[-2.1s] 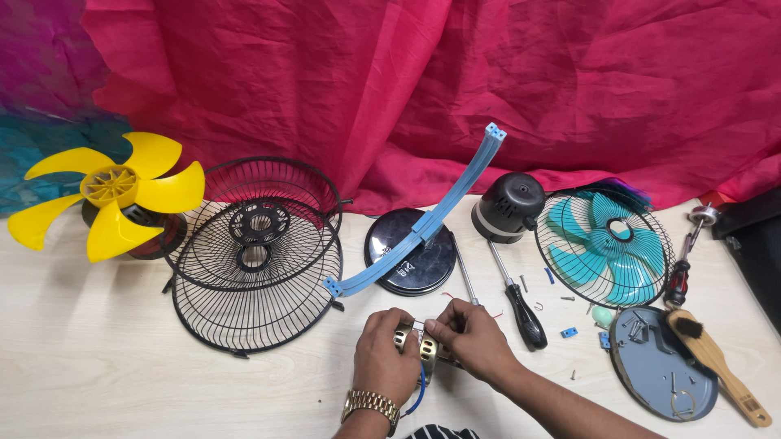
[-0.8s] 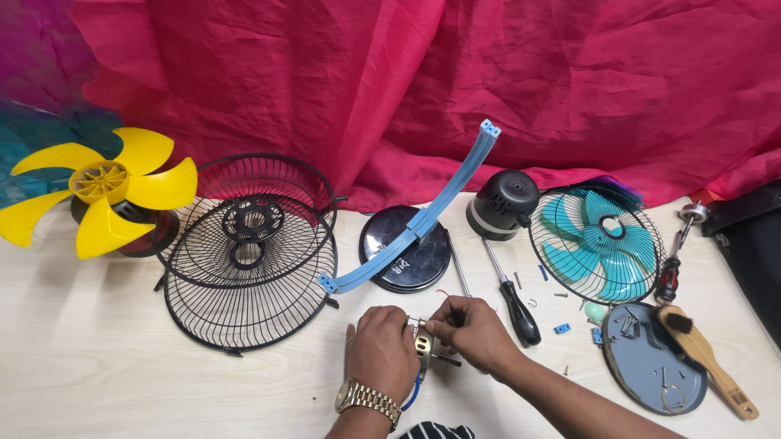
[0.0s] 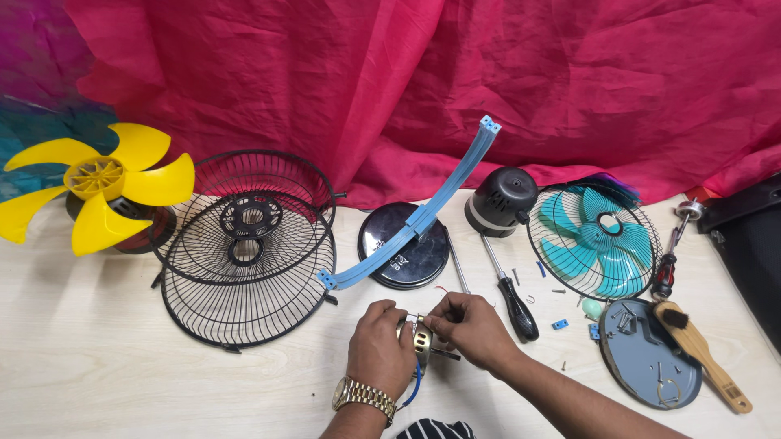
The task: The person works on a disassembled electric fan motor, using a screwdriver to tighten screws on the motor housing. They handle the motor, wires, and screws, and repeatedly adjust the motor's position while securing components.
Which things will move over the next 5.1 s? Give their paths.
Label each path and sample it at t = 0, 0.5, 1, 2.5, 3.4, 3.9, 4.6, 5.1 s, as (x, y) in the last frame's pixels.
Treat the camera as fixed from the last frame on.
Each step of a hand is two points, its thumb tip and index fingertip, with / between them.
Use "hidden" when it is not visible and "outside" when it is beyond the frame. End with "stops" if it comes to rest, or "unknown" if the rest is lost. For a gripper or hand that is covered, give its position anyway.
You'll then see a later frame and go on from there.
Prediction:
blue curved bracket on round black base: (417, 223) (417, 223) (417, 223) (400, 253) (392, 255) (394, 255) (399, 241) (406, 257)
black motor cover with gray band: (502, 200) (502, 200) (502, 200) (559, 168) (512, 200) (498, 217) stops
long black-handled screwdriver: (464, 284) (471, 321) (469, 315) (471, 306) (471, 306) (473, 300) (493, 301) (489, 304)
thin red wire: (442, 289) (448, 299) (467, 292) stops
left hand: (409, 326)/(403, 314) (402, 326)/(398, 318) (408, 325)/(401, 318) (346, 279)/(348, 283) (341, 291)/(342, 294) (345, 299)/(344, 294) (353, 292)/(348, 284) (367, 252)/(352, 250)
right hand: (427, 322)/(433, 326) (460, 307)/(461, 313) (458, 282)/(456, 268) (561, 172)/(616, 164) (501, 234)/(557, 177) (472, 311)/(474, 293) (493, 313)/(492, 295) (488, 177)/(484, 171)

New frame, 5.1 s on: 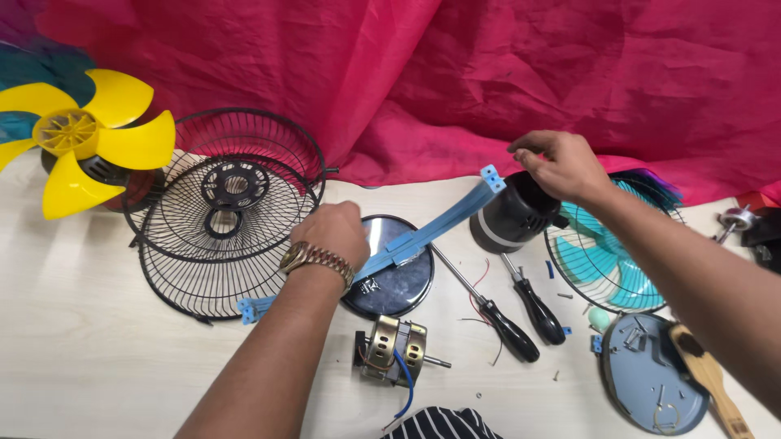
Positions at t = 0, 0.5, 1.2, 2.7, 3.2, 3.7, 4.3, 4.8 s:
brass-colored fan motor with blue wire: (395, 351) (395, 351) (395, 351) (395, 351) (395, 351) (395, 351) (421, 326) (421, 322)
wooden brush: (708, 376) (708, 376) (708, 376) (708, 376) (708, 376) (708, 376) (708, 376) (720, 351)
pink curtain: (433, 79) (432, 76) (442, 87) (438, 103) (458, 91) stops
left hand: (365, 230)/(350, 224) (401, 186)/(415, 169) (389, 165)/(395, 150) (401, 182)/(406, 162) (410, 152)/(396, 150) (437, 275)/(427, 257) (455, 359)/(402, 292) (447, 372)/(405, 292)
right hand: (520, 157)/(517, 148) (493, 149)/(482, 136) (526, 176)/(515, 168) (526, 208)/(526, 174) (593, 225)/(586, 216) (553, 348)/(560, 310) (609, 400)/(603, 365) (751, 360)/(765, 343)

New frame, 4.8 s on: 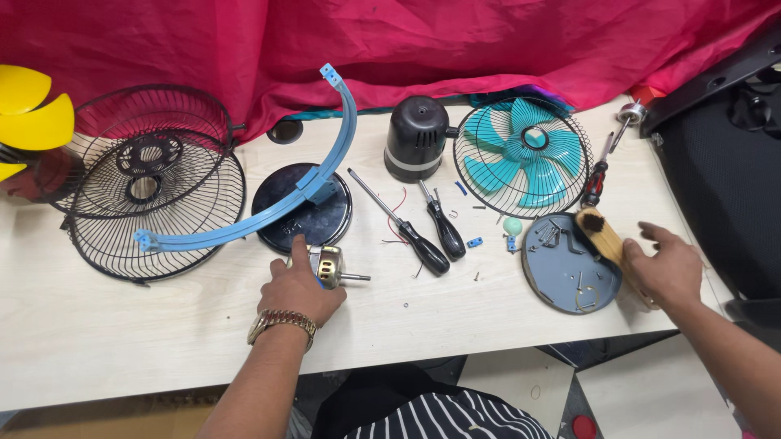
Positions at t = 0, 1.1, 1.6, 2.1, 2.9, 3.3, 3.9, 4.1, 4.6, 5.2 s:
brass-colored fan motor with blue wire: (325, 266) (310, 266) (302, 274) (290, 279) (304, 277) stops
wooden brush: (611, 248) (632, 225) (622, 257) stops
left hand: (341, 298)/(297, 237) (330, 298)/(285, 241) (314, 307)/(269, 244) (281, 270)/(264, 255) (279, 247)/(275, 249) (282, 247)/(278, 253) (298, 263)/(290, 253) (302, 267)/(291, 255) (298, 270)/(289, 258) (294, 270)/(285, 256)
right hand: (628, 245)/(641, 230) (623, 225)/(634, 227) (396, 314)/(399, 303) (347, 283)/(352, 280) (309, 258)/(319, 257) stops

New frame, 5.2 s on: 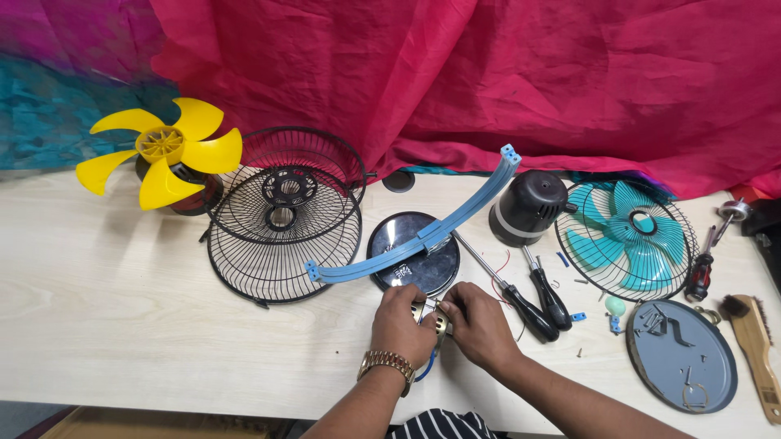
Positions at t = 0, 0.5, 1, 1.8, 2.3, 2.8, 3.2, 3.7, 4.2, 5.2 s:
black-handled screwdriver: (538, 277) (538, 277) (537, 276) (565, 303) (520, 331) (500, 337) stops
right hand: (444, 303)/(449, 306) (474, 322)/(477, 313) (527, 327)/(541, 310) (596, 305)/(593, 324) (552, 354)/(539, 343) (527, 358)/(518, 347) stops

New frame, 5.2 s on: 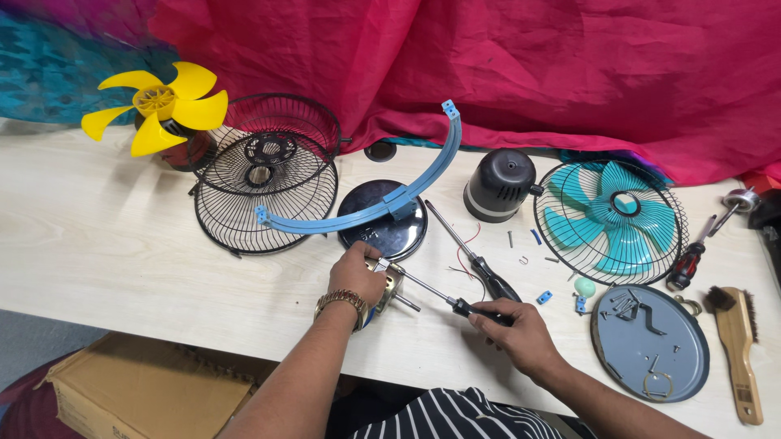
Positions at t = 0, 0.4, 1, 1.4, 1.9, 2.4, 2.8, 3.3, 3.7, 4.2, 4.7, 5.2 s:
black-handled screwdriver: (461, 307) (458, 304) (457, 307) (460, 312) (461, 315) (456, 311) (461, 306) (466, 303) (460, 300) (460, 311) (461, 309) (467, 291)
right hand: (472, 322)/(472, 313) (468, 325)/(467, 307) (466, 324)/(466, 309) (469, 328)/(469, 316) (471, 329)/(467, 324) (466, 326)/(464, 317) (473, 311)/(471, 310) (474, 314)/(478, 308) (468, 310)/(474, 304) (464, 310)/(472, 325) (467, 306)/(470, 327) (470, 306)/(476, 288)

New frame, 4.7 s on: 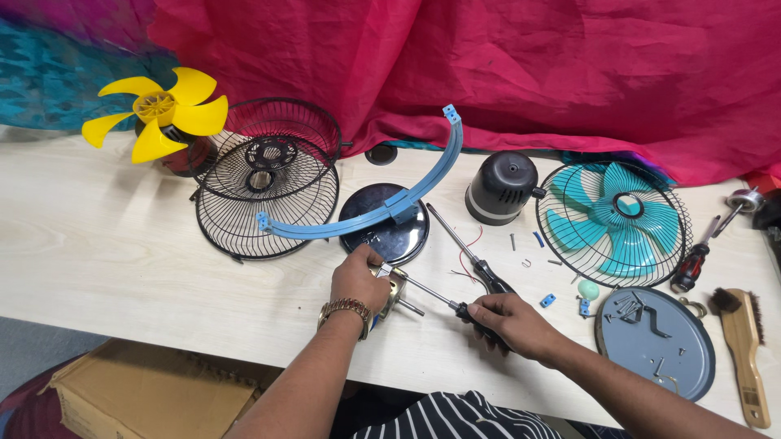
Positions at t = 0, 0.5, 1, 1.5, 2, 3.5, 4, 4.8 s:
black-handled screwdriver: (464, 312) (471, 294) (465, 304) (464, 299) (463, 300) (492, 288) stops
left hand: (388, 280)/(381, 264) (388, 277)/(380, 264) (389, 279)/(381, 264) (390, 278)/(383, 257) (389, 278)/(383, 258) (387, 270)/(391, 263) (379, 266)/(383, 264) (372, 288)/(374, 257)
right hand: (471, 309)/(474, 330) (473, 309)/(480, 291) (470, 310)/(469, 307) (464, 307)/(472, 303) (463, 309)/(472, 314) (411, 283)/(413, 271) (397, 282)/(403, 279) (390, 290)/(394, 276)

